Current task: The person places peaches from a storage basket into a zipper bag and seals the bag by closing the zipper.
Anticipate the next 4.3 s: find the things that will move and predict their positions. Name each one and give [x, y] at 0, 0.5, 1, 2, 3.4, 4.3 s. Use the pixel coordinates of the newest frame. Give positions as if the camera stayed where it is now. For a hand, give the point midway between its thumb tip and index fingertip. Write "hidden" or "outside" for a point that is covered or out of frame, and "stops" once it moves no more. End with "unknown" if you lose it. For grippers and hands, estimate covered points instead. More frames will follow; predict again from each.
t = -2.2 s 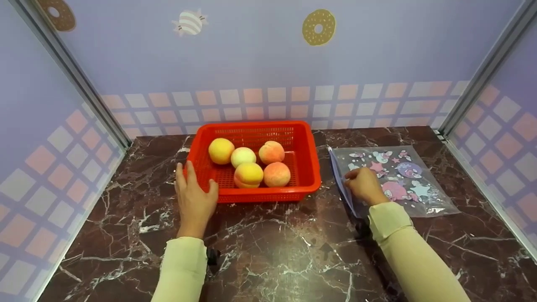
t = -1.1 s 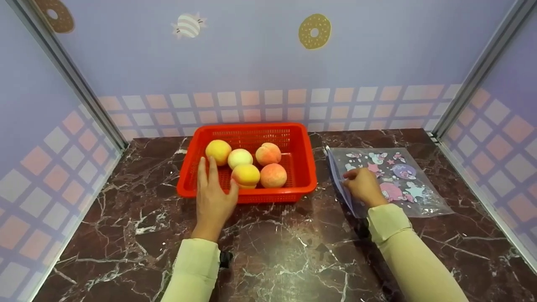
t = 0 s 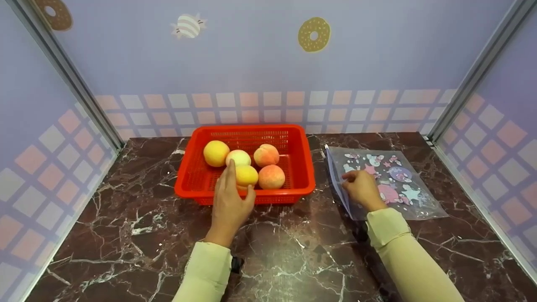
left hand: [239, 170] [252, 173] [265, 177] [301, 180] [328, 183] [334, 185]

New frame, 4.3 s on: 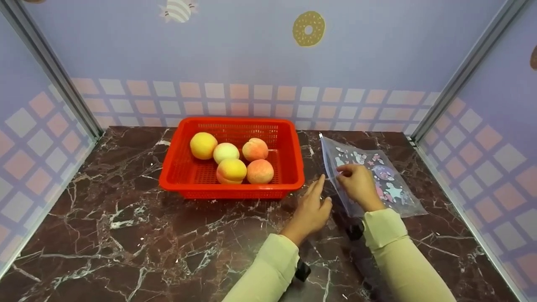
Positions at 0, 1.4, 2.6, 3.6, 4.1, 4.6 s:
right hand: [335, 169] [335, 170] [339, 170] [352, 164] [360, 160] [370, 156]

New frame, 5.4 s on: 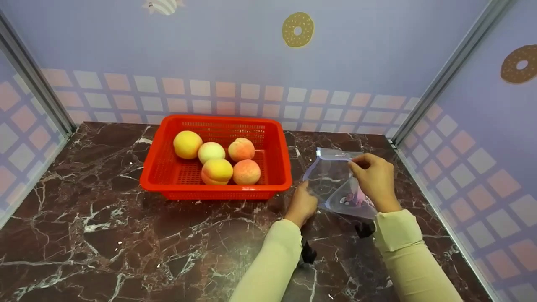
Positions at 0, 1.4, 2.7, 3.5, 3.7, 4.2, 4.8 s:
clear zipper bag with cartoon print: [342, 184] [340, 177] [328, 172] [321, 168] [320, 168] [318, 167] [315, 167]
left hand: [306, 186] [312, 168] [293, 156] [272, 150] [269, 149] [263, 148] [256, 145]
right hand: [348, 159] [345, 152] [333, 147] [323, 144] [323, 144] [321, 143] [317, 142]

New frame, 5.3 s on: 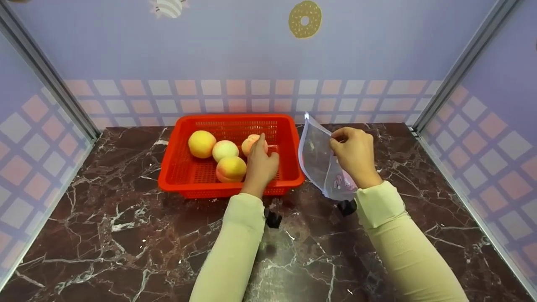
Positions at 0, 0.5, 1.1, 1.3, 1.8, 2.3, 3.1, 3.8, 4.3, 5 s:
pink and cream peach: [260, 169] [260, 169] [260, 169] [260, 169] [264, 170] [263, 170] [265, 168] [268, 163] [273, 159] [279, 157]
left hand: [266, 138] [265, 139] [270, 148] [271, 151] [273, 161] [266, 162] [266, 165] [268, 160] [273, 154] [278, 148]

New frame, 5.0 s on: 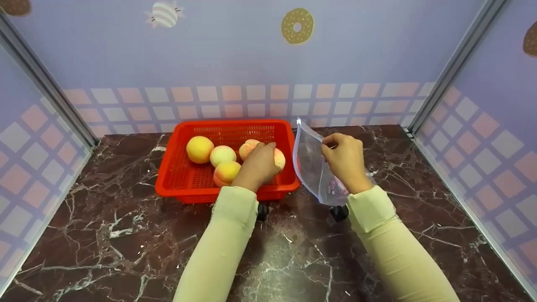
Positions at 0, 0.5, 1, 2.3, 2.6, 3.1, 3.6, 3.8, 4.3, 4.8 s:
clear zipper bag with cartoon print: [322, 166] [322, 166] [323, 166] [324, 167] [324, 168] [324, 169] [323, 167] [323, 163] [330, 154] [332, 147]
pink and cream peach: [274, 160] [279, 158] [287, 154] [303, 156] [304, 156] [326, 172] [324, 168] [324, 166] [336, 163] [336, 162]
left hand: [274, 152] [280, 149] [287, 147] [304, 151] [306, 151] [304, 149] [295, 149] [292, 149] [285, 149] [275, 150]
right hand: [320, 140] [321, 140] [320, 141] [318, 141] [319, 141] [321, 141] [324, 138] [329, 133] [340, 113] [347, 95]

